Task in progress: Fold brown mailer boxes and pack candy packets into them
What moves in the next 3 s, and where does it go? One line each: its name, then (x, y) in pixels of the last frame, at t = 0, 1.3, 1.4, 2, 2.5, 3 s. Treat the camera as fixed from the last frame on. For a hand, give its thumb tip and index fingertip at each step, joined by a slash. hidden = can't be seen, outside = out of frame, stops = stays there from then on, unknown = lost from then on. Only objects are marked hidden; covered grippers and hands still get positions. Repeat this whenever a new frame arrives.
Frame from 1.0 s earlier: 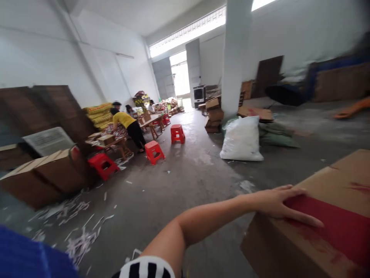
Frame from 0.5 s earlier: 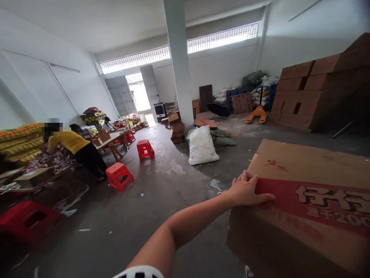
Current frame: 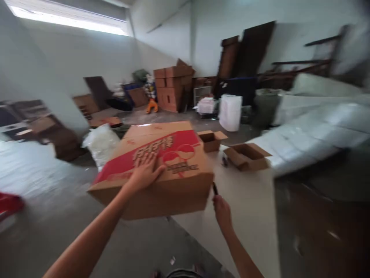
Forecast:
large brown candy carton with red print: (155, 166) (152, 163) (151, 162) (154, 163) (161, 166) (181, 167)
black utility knife: (215, 191) (220, 215) (218, 209) (216, 214) (218, 190) (228, 211)
left hand: (163, 167)/(156, 155) (170, 163)/(163, 153) (170, 164)/(163, 153) (170, 165)/(162, 153) (118, 165)/(109, 161) (173, 206)/(161, 179)
right hand: (214, 193)/(211, 199) (222, 218)/(218, 217) (221, 213)/(217, 210) (219, 218)/(215, 217) (216, 191)/(213, 189) (227, 212)/(224, 210)

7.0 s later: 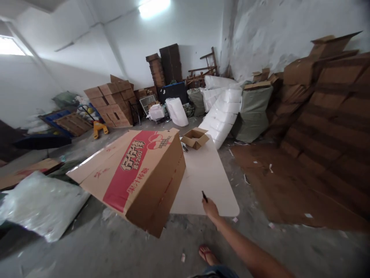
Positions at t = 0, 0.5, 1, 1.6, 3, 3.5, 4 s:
large brown candy carton with red print: (139, 174) (139, 174) (138, 174) (142, 173) (140, 166) (140, 165) (133, 167)
black utility knife: (205, 198) (213, 177) stops
right hand: (207, 197)/(205, 199) (214, 181)/(214, 177) (185, 157)/(184, 155) (186, 155)/(186, 155) (184, 171)/(188, 175) (181, 181)/(183, 179) (172, 179)/(176, 184)

